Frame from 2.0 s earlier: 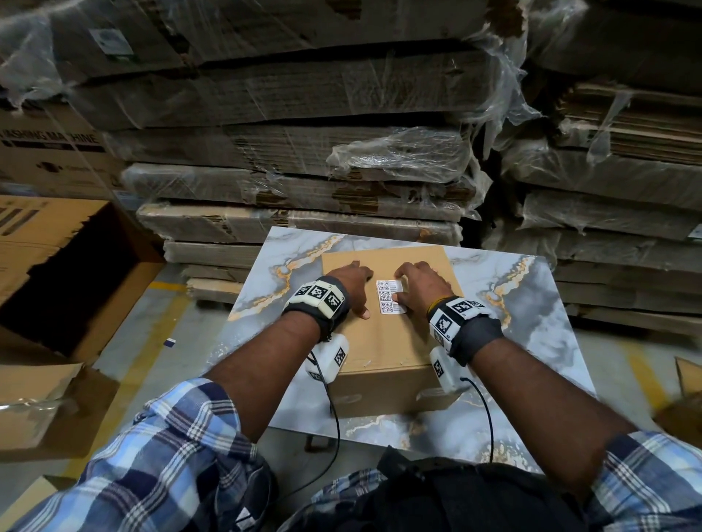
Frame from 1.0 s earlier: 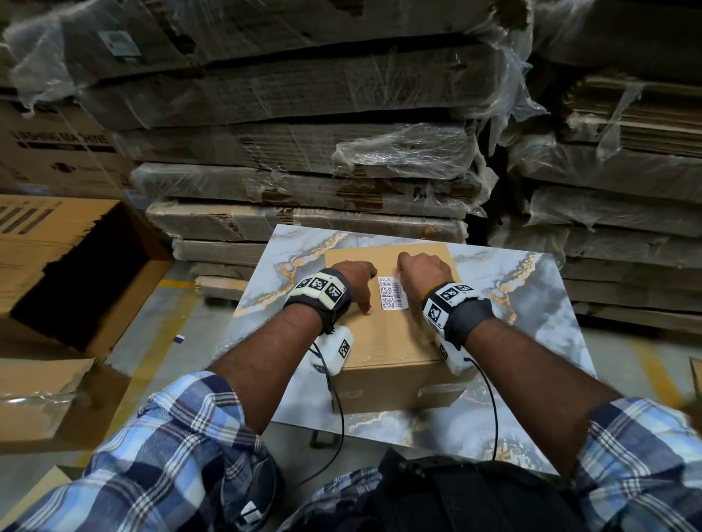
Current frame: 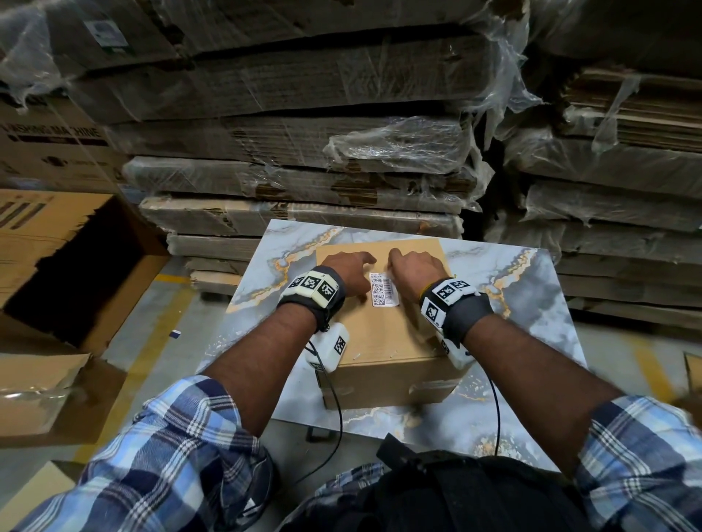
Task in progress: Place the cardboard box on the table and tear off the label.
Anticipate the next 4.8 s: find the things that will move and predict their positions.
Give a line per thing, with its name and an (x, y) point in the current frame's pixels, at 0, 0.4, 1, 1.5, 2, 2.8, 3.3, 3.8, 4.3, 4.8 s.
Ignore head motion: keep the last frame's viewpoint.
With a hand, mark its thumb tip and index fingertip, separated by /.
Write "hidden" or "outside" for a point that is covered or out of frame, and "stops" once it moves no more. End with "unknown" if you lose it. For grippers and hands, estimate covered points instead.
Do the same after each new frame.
white printed label: (383, 290) (383, 290) (384, 290) (384, 289) (385, 288) (381, 266) (373, 245) (373, 235) (380, 243) (379, 248)
left hand: (364, 284)/(372, 257) (368, 280)/(372, 259) (368, 278)/(372, 259) (372, 272)/(372, 268) (375, 270)/(374, 265) (370, 256)/(367, 253) (359, 295)/(359, 253) (364, 316)/(362, 250) (365, 314)/(364, 254) (364, 313)/(364, 260)
right hand: (397, 270)/(396, 261) (391, 272)/(393, 265) (395, 266)/(396, 265) (388, 280)/(395, 267) (394, 281)/(402, 276) (390, 273)/(399, 258) (358, 334)/(371, 292) (366, 318)/(378, 280) (359, 310)/(382, 276) (356, 320)/(376, 284)

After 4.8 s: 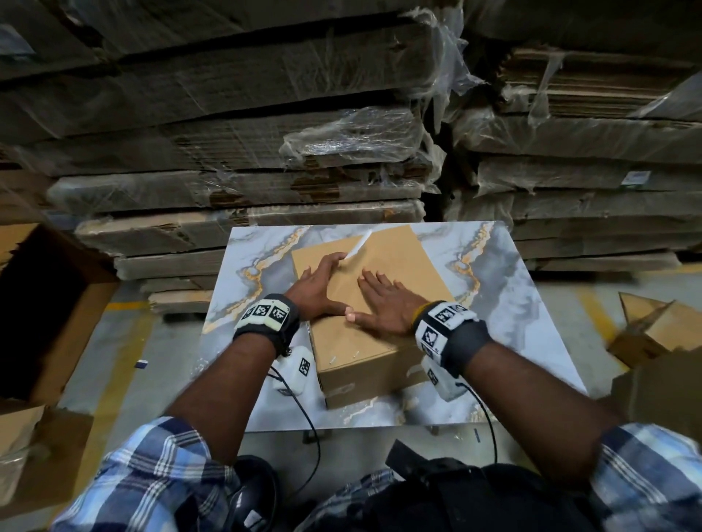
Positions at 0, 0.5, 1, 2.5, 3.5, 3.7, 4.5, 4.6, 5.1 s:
right hand: (348, 319)/(360, 280) (356, 334)/(362, 294) (360, 336)/(363, 297) (353, 308)/(367, 270) (350, 315)/(362, 279) (360, 323)/(365, 287) (363, 329)/(366, 292) (365, 315)/(369, 282) (364, 303)/(374, 271)

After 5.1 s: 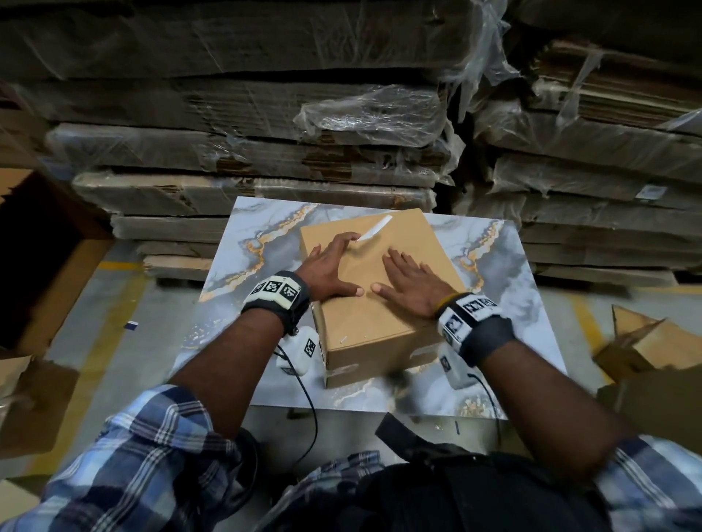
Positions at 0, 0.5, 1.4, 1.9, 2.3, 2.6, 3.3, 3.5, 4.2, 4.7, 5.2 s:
right hand: (373, 288)/(385, 257) (362, 286)/(376, 255) (362, 283)/(377, 252) (354, 292)/(370, 256) (360, 283)/(377, 252) (379, 301)/(385, 267) (360, 306)/(371, 269) (372, 294)/(379, 262) (357, 305)/(363, 270) (365, 312)/(368, 276) (377, 317)/(377, 279)

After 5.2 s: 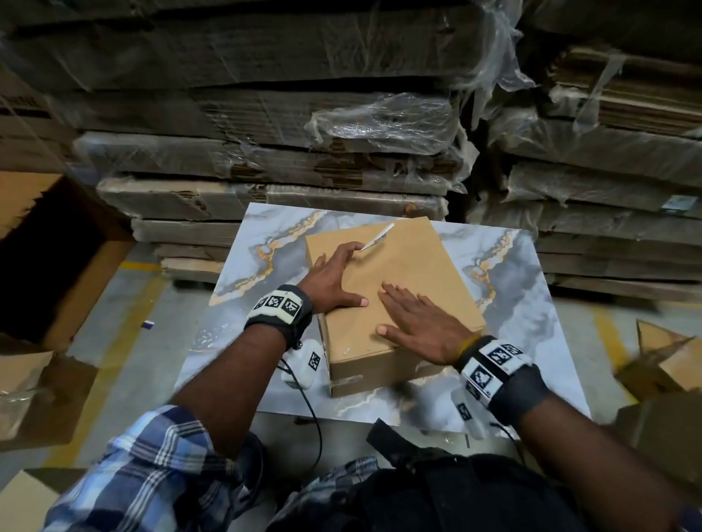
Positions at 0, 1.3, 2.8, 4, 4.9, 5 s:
right hand: (378, 328)/(380, 289) (368, 323)/(376, 284) (370, 303)/(376, 273) (376, 329)/(380, 290) (392, 285)/(400, 255) (400, 267)/(418, 244)

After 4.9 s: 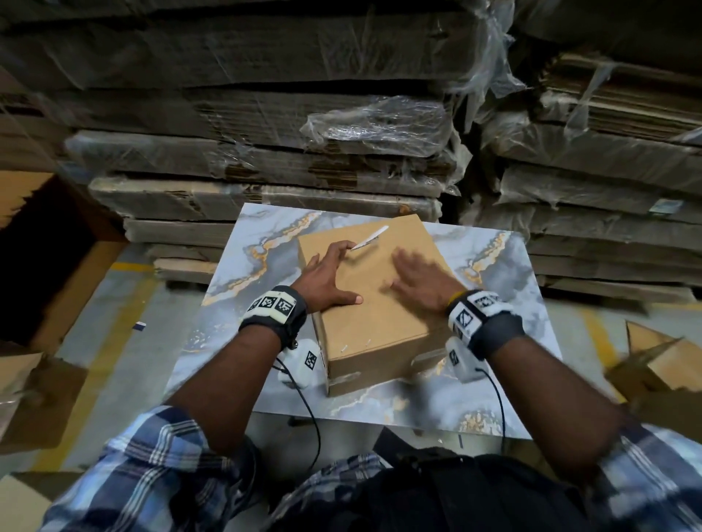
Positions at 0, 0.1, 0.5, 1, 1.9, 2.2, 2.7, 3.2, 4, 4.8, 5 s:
brown cardboard box: (380, 303) (380, 303) (380, 303) (380, 303) (380, 303) (380, 303) (380, 303) (381, 304) (308, 370) outside outside
white printed label: (370, 238) (369, 238) (369, 238) (367, 238) (369, 239) (367, 238) (361, 243) (370, 270) (288, 353) outside outside
left hand: (362, 300)/(351, 249) (362, 299)/(351, 248) (363, 300)/(352, 250) (361, 300)/(352, 250) (362, 299)/(350, 248) (366, 301)/(351, 248) (367, 279)/(350, 253) (370, 294)/(354, 273) (269, 369)/(267, 365) outside outside
right hand: (385, 284)/(394, 255) (393, 266)/(411, 244) (390, 277)/(405, 254) (355, 304)/(356, 278) (402, 278)/(418, 257) (398, 262)/(411, 247) (398, 280)/(411, 251) (388, 294)/(397, 260) (310, 369)/(316, 318) outside outside

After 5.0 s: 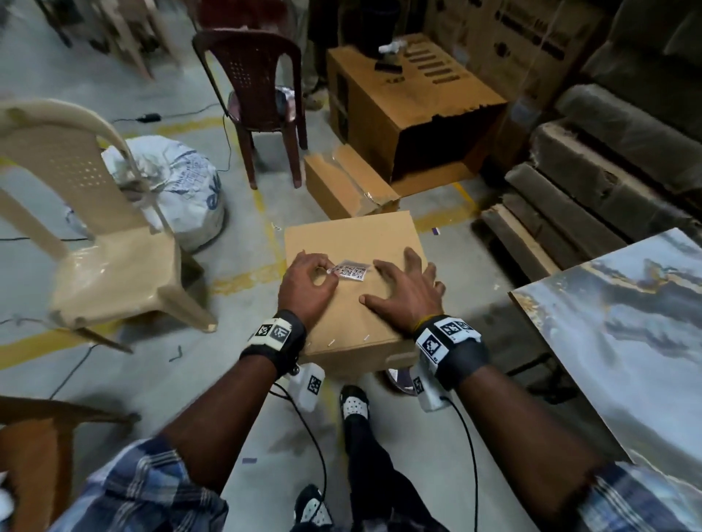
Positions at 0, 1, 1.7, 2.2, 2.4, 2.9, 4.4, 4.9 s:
brown cardboard box: (354, 293) (336, 231) (338, 244) stops
white printed label: (350, 271) (334, 210) (383, 308) (415, 361) (418, 370) (420, 369) (422, 357) (422, 357)
left hand: (334, 275)/(334, 270) (322, 217)/(319, 216) (377, 316)/(373, 320) (405, 364)/(400, 365) (409, 367)/(405, 370) (416, 366)/(409, 364) (408, 376)/(406, 372) (415, 367)/(416, 365)
right hand: (362, 297)/(378, 261) (345, 229)/(352, 209) (394, 311)/(398, 309) (427, 368)/(426, 372) (430, 375)/(429, 378) (427, 376)/(427, 378) (430, 367)/(429, 366) (426, 365)/(425, 367)

